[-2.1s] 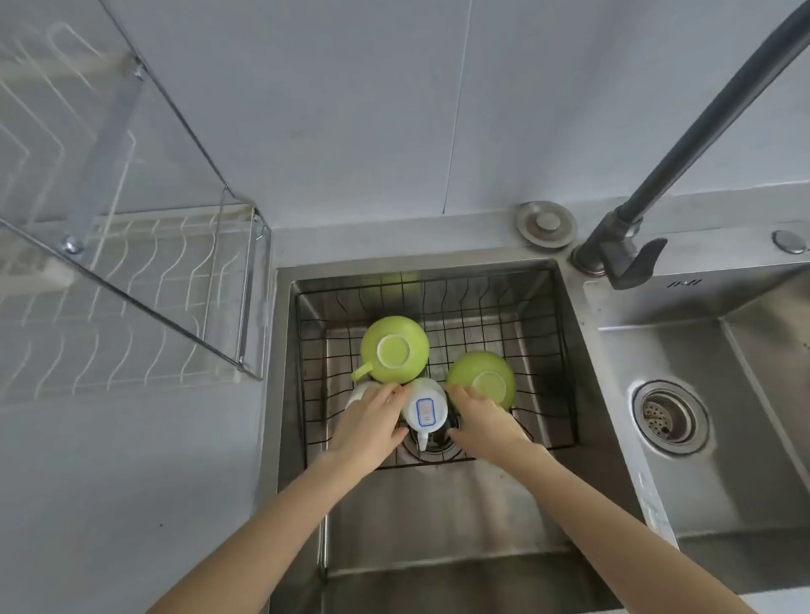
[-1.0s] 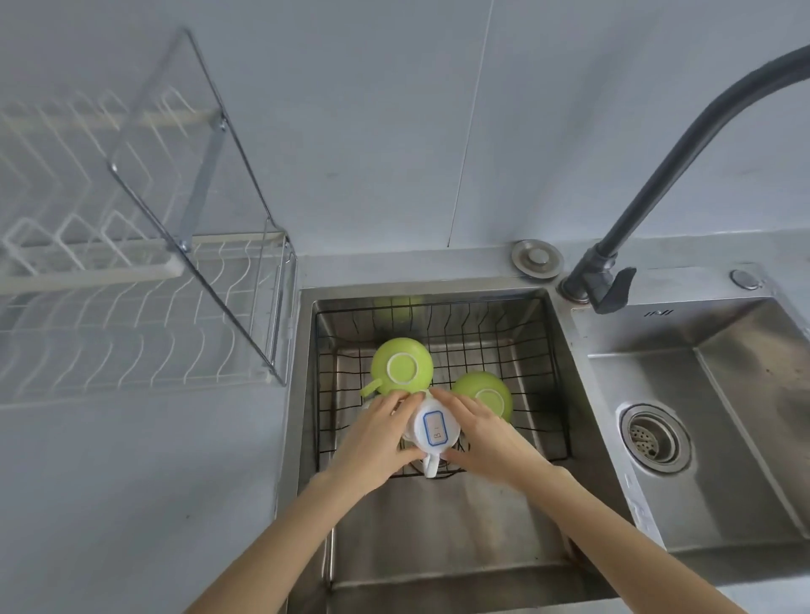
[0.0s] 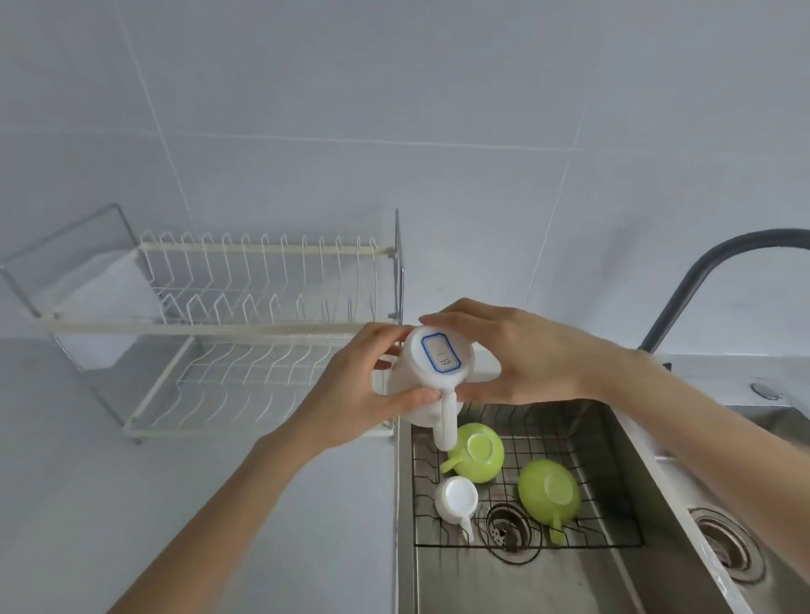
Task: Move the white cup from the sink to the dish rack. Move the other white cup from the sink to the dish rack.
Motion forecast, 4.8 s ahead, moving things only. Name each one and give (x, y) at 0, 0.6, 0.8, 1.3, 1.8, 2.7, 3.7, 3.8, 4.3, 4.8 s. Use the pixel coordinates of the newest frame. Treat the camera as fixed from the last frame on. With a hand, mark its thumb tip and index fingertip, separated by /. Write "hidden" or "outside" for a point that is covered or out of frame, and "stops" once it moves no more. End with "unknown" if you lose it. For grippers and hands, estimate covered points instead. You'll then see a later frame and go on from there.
white mug with blue-bordered label: (432, 373) (345, 216) (341, 236) (342, 282) stops
plain white mug: (456, 500) (456, 500) (456, 500) (456, 500) (456, 500) (456, 500) (456, 500) (456, 500) (459, 498) (472, 494)
left hand: (436, 391)/(432, 330) (345, 217)/(343, 175) (339, 239)/(337, 206) (336, 283)/(340, 258) (327, 262)/(323, 222) (505, 330)/(500, 271) (462, 494)/(458, 446) (459, 500)/(454, 455) (454, 505)/(450, 466) (470, 497)/(470, 456)
right hand: (440, 379)/(409, 304) (353, 219)/(333, 165) (345, 241)/(330, 197) (344, 284)/(336, 249) (351, 249)/(334, 216) (522, 342)/(518, 274) (500, 483)/(485, 438) (496, 490)/(482, 448) (479, 503)/(463, 466) (483, 500)/(471, 460)

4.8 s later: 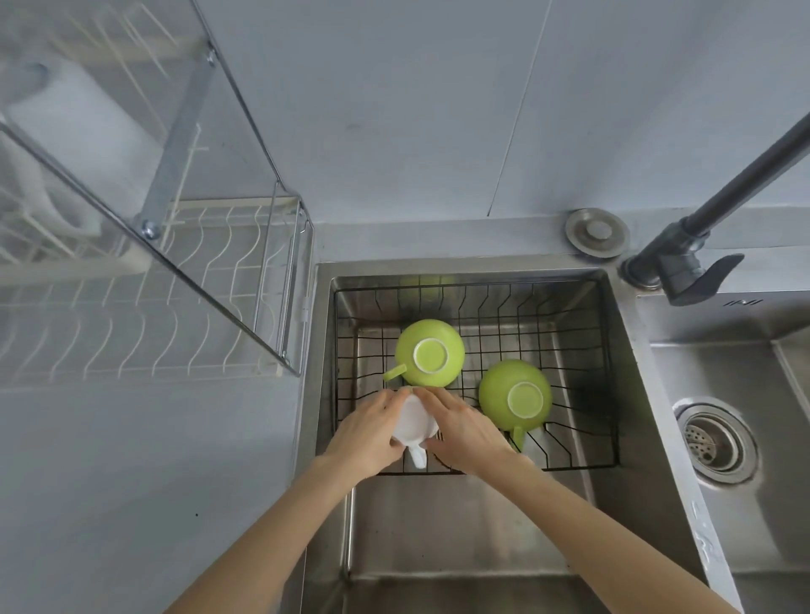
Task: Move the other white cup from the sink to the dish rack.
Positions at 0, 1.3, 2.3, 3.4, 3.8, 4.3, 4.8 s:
plain white mug: (413, 420) (402, 527) outside outside outside stops
left hand: (404, 433)/(412, 378) (408, 582)/(383, 507) unknown
right hand: (422, 435)/(414, 382) (419, 592)/(366, 460) outside outside outside outside outside

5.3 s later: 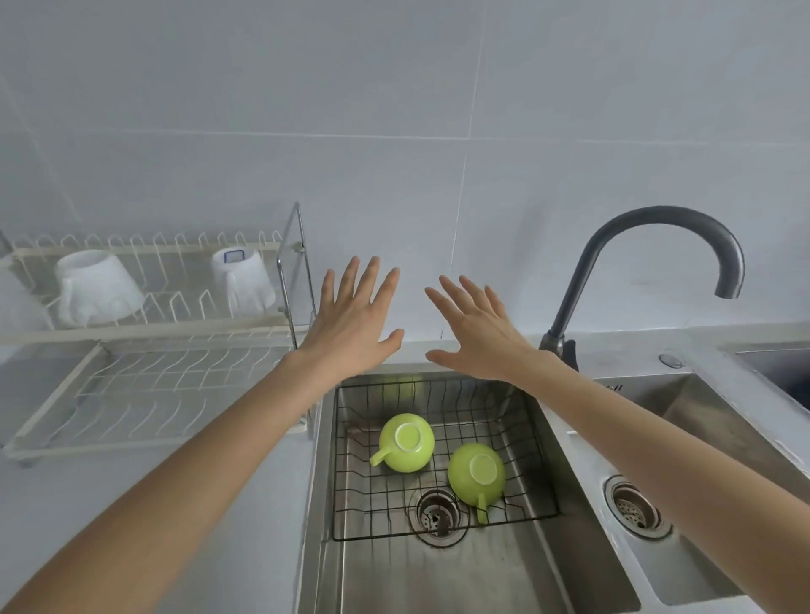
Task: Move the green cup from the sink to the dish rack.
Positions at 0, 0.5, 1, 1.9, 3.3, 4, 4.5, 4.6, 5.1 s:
round green cup: (477, 473) (477, 473) (477, 473) (477, 467) (376, 471) (221, 444) (244, 387) (247, 385) (256, 388)
left hand: (403, 321)/(394, 257) (456, 370)/(443, 319) (473, 433)/(451, 402) (475, 461)/(459, 460) (370, 522)/(342, 447) (206, 490)/(197, 423) (230, 419)/(223, 372) (235, 416)/(226, 372) (243, 412)/(235, 367)
right hand: (424, 348)/(427, 280) (478, 386)/(481, 334) (487, 440)/(493, 410) (483, 455)/(490, 435) (354, 494)/(396, 424) (188, 464)/(253, 399) (219, 394)/(268, 356) (223, 391)/(270, 355) (237, 389)/(279, 360)

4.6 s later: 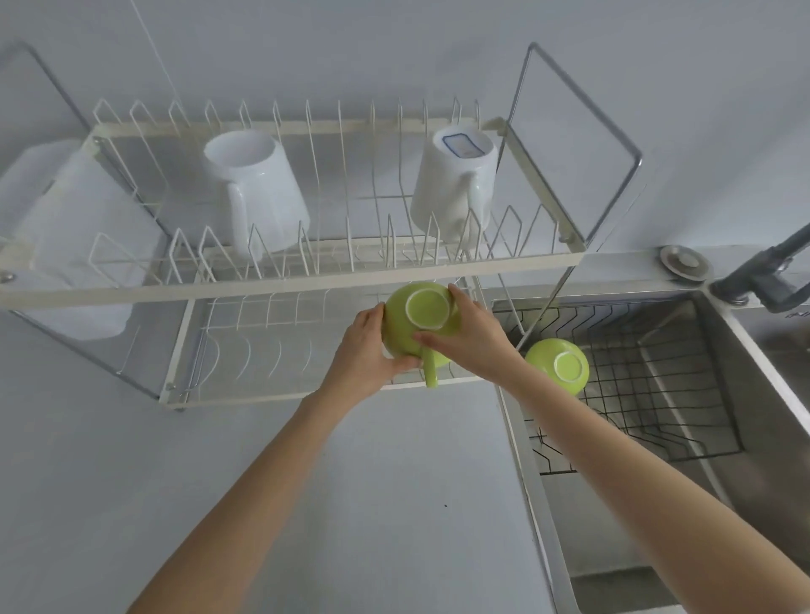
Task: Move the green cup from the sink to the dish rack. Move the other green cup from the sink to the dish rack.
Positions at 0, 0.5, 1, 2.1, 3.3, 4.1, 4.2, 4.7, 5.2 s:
round green cup: (557, 367) (557, 367) (557, 367) (557, 367) (560, 365) (582, 375) (595, 383) (634, 406) (556, 434)
left hand: (424, 361)/(390, 303) (423, 353)/(393, 295) (407, 355)/(387, 301) (609, 442)/(584, 392) (565, 359)/(537, 342) (592, 372)/(557, 355) (613, 380)/(570, 362) (637, 444)/(594, 389) (562, 488)/(511, 406)
right hand: (413, 334)/(448, 283) (416, 327)/(447, 286) (431, 346)/(449, 290) (651, 448)/(639, 390) (586, 377)/(583, 371) (611, 370)/(606, 368) (625, 374)/(619, 370) (671, 389)/(656, 375) (595, 409)/(581, 384)

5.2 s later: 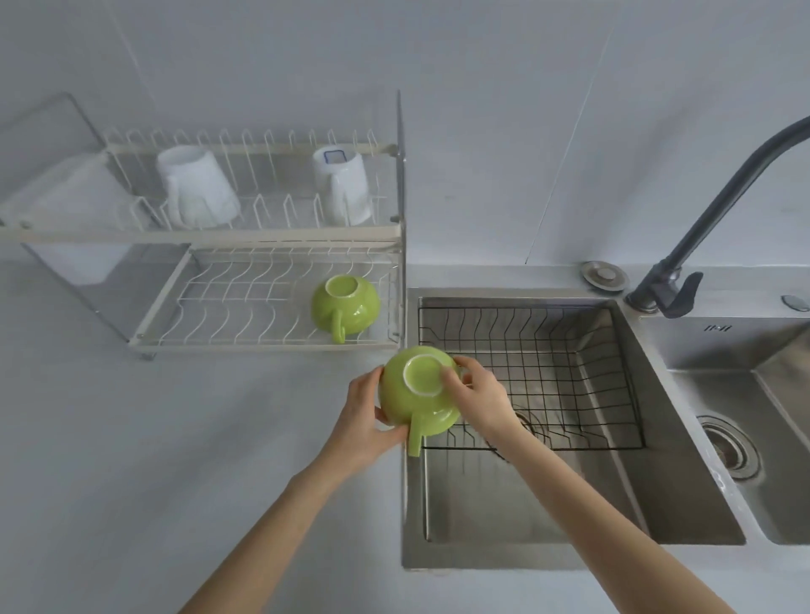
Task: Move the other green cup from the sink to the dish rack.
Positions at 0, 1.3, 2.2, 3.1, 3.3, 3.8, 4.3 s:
round green cup: (421, 390) (249, 302) (250, 304) (277, 305) (279, 304) (279, 303) (265, 304)
left hand: (412, 428)/(384, 363) (240, 324)/(226, 286) (228, 316)/(218, 282) (283, 308)/(266, 270) (286, 308)/(269, 268) (285, 311)/(270, 268) (273, 312)/(262, 272)
right hand: (443, 365)/(450, 353) (234, 304)/(280, 274) (254, 296)/(278, 264) (325, 315)/(343, 273) (327, 318)/(346, 275) (326, 317)/(345, 275) (312, 322)/(326, 270)

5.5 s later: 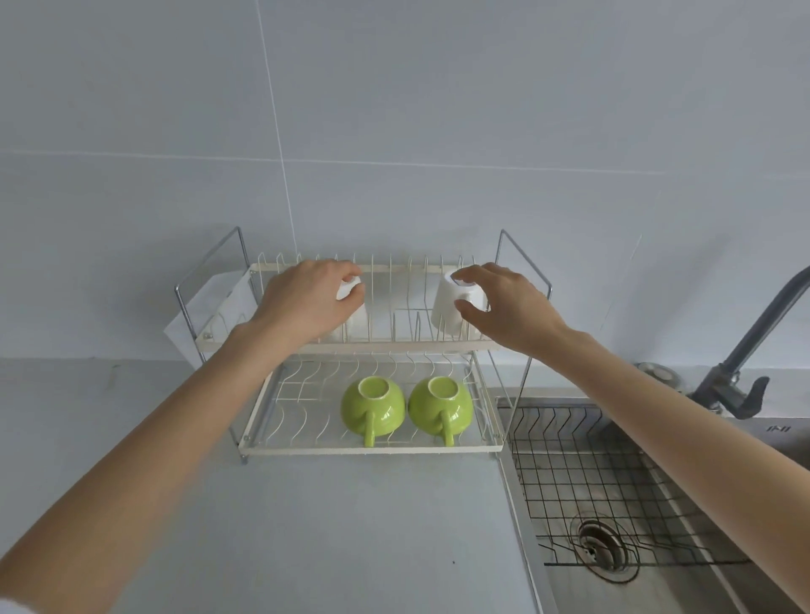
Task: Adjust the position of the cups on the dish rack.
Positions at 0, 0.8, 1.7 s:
plain white mug: (346, 308) (367, 306) (410, 305)
left hand: (359, 278)/(360, 266) (380, 292)/(369, 265) (427, 294)/(412, 266)

